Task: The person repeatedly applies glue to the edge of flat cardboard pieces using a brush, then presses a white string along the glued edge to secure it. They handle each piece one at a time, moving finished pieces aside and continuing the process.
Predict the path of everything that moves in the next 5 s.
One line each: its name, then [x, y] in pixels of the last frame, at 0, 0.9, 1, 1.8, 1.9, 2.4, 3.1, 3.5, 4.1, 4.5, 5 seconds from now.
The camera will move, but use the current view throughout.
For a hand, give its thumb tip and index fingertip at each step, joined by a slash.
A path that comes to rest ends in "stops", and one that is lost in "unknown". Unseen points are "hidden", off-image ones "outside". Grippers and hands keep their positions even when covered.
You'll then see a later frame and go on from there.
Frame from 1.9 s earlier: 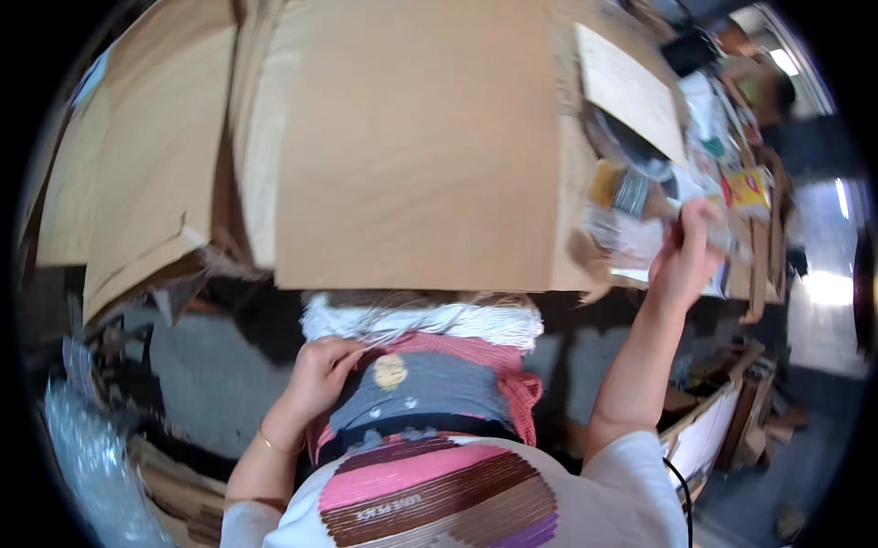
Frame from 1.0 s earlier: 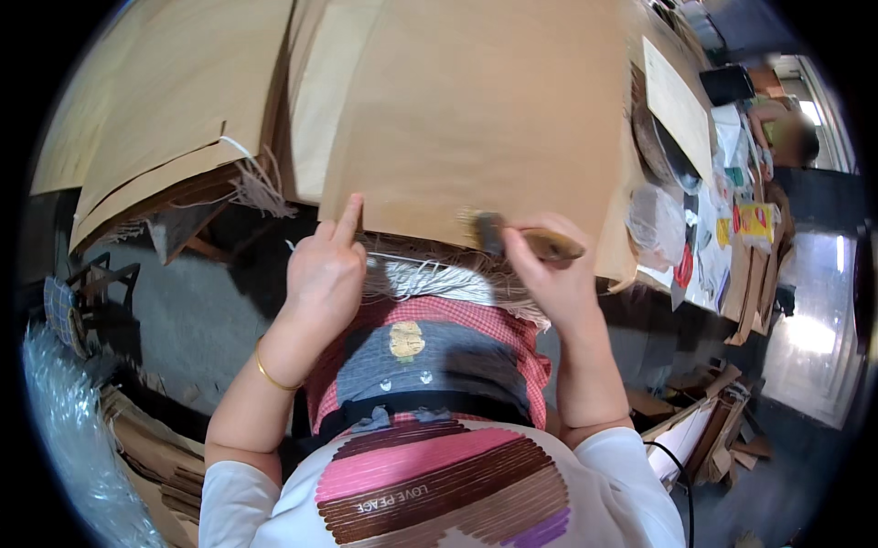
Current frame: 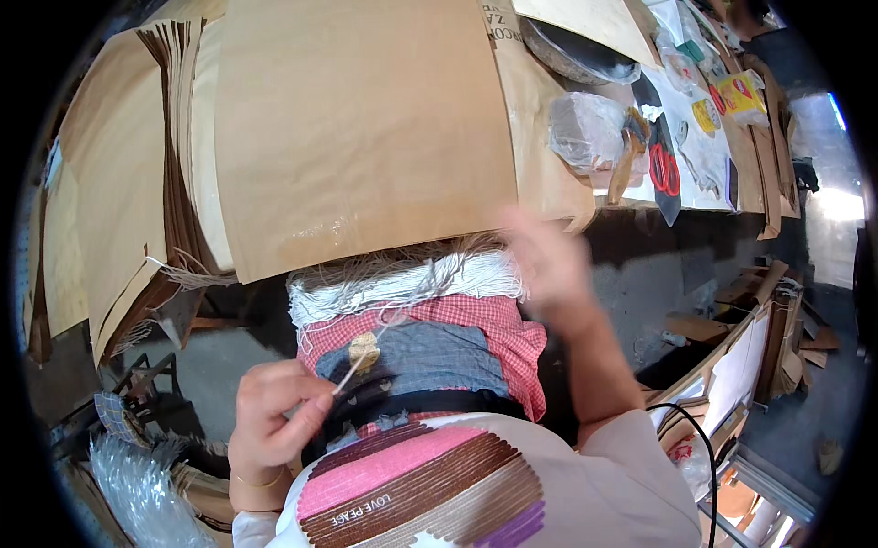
wooden-handled glue brush: [627, 153] [627, 153] [627, 153] [627, 153] [627, 153] [627, 153] [627, 153] [627, 153] [627, 153] [662, 160] [641, 59]
flat brown paper bag: [359, 110] [359, 110] [359, 110] [356, 103] [356, 103] [360, 90] [312, 66] [104, 180] [119, 175] stops
white string: [359, 360] [381, 218] [382, 219] [380, 224] [399, 221] [504, 208] [481, 231] [227, 222] [171, 254] hidden hidden
left hand: [323, 398]/[322, 392] [249, 250]/[244, 242] [246, 246]/[240, 236] [283, 240]/[272, 236] [277, 234]/[267, 227] [319, 265]/[257, 219] [225, 286]/[219, 297] [94, 345]/[102, 349] [173, 314]/[168, 314] [345, 254]/[349, 234] [353, 263]/[359, 224]
right hand: [509, 255]/[498, 227] [504, 204]/[512, 201] [505, 207]/[513, 203] [481, 196]/[486, 189] [486, 193]/[489, 173] [475, 216]/[520, 167] [493, 191]/[494, 167] [206, 193]/[196, 177] [547, 192]/[535, 171] [655, 161]/[656, 149] [639, 47]/[643, 66]

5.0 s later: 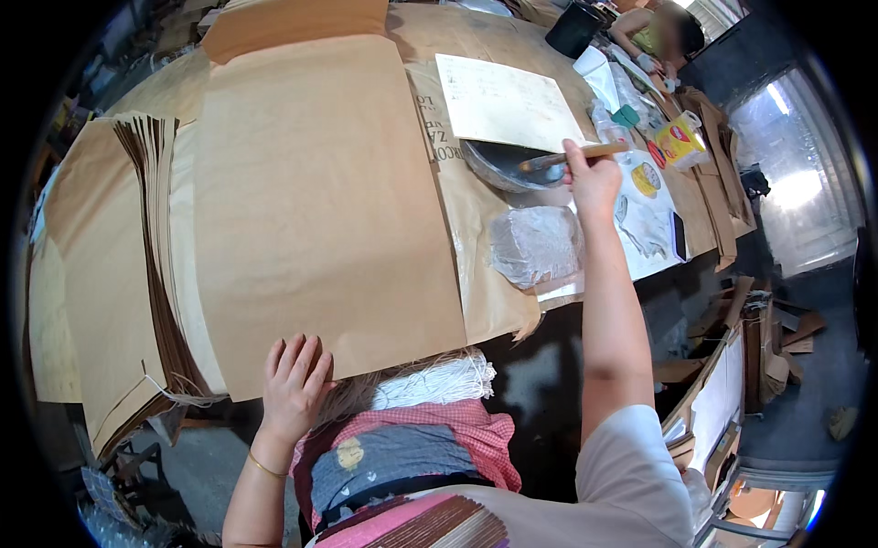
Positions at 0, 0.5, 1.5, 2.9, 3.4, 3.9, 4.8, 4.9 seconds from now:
wooden-handled glue brush: [569, 156] [578, 179] [338, 361] [556, 249] stops
white string: hidden hidden hidden hidden [338, 443] [347, 342] [361, 346] [362, 344]
left hand: [329, 385]/[330, 353] [325, 380]/[322, 347] [262, 387]/[256, 377] [312, 444]/[309, 444] [220, 462]/[221, 465] [248, 366]/[246, 366] [262, 391]/[271, 369] [263, 389]/[271, 368]
right hand: [567, 142]/[573, 159] [590, 162]/[594, 175] [326, 368]/[328, 360] [415, 416]/[401, 404] [466, 407]/[454, 401] [451, 320]/[452, 316] [454, 339]/[470, 331] [450, 337]/[468, 330]

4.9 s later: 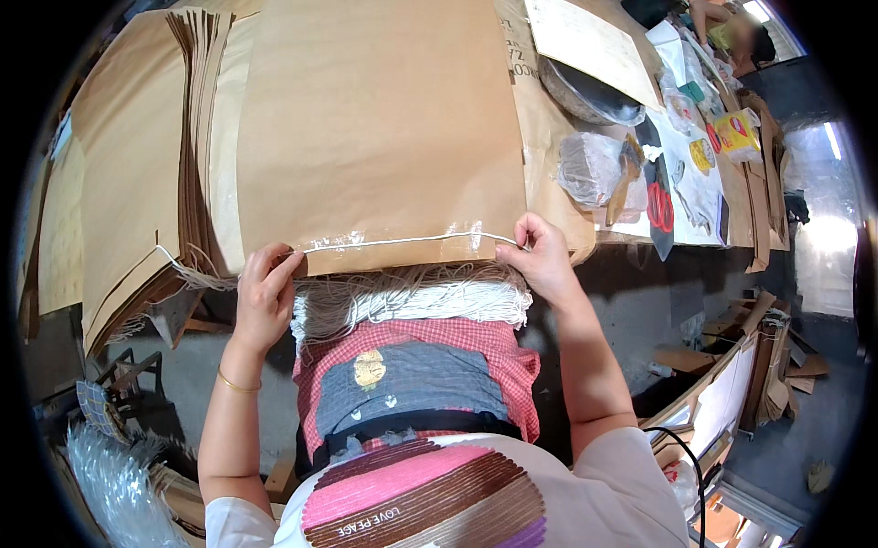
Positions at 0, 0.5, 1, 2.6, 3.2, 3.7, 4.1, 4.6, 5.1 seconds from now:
flat brown paper bag: [380, 112] [372, 113] [369, 119] [110, 168] [117, 166] [125, 116] [147, 49] [154, 45] [154, 45]
white string: [405, 240] [385, 239] hidden [244, 223] [196, 241] hidden hidden hidden hidden
stack of brown paper bags with strings: [141, 169] [141, 169] [141, 169] [141, 169] [141, 169] [138, 125] [157, 60] stops
stack of plain brown paper bags: hidden hidden hidden [359, 30] [359, 30] [359, 30] [359, 30] [374, 35] [379, 75]
left hand: [285, 278]/[299, 253] [298, 290]/[298, 254] [281, 244]/[270, 244] [90, 327]/[94, 332] [117, 327]/[133, 292] [133, 234]/[141, 227] [129, 141]/[132, 153] [268, 107]/[270, 122] [241, 155]/[256, 166]
right hand: [498, 250]/[518, 246] [484, 242]/[484, 236] [480, 216]/[492, 212] [215, 174]/[215, 157] [297, 270]/[293, 259] [362, 253]/[354, 246] [452, 176]/[459, 152] [488, 104]/[490, 100] [511, 139]/[504, 135]

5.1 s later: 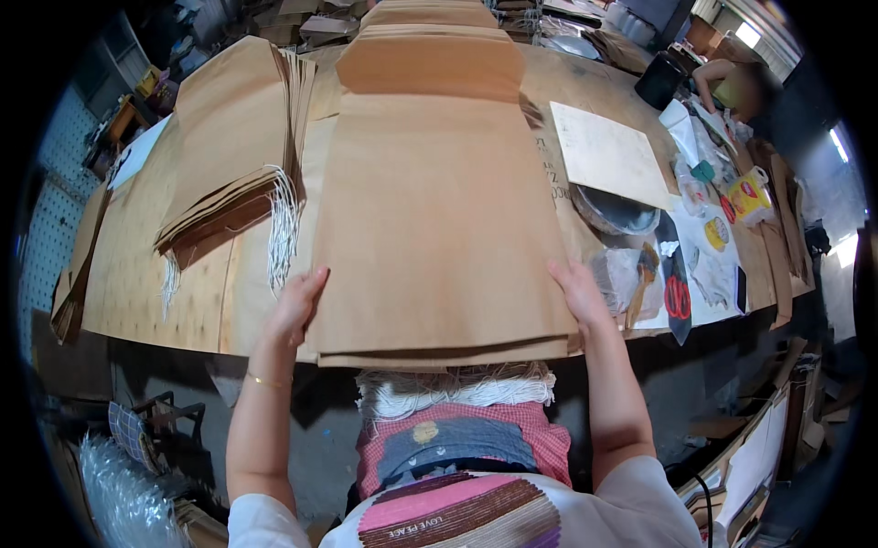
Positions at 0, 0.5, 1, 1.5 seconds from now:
wooden-handled glue brush: [641, 284] [641, 284] [640, 282] [642, 204]
left hand: [324, 265]/[335, 274] [386, 366]/[373, 297] [414, 406]/[412, 403] [401, 402]/[398, 400]
right hand: [547, 260]/[541, 253] [510, 353]/[516, 298] [637, 313]/[632, 287] [641, 197]/[648, 205]

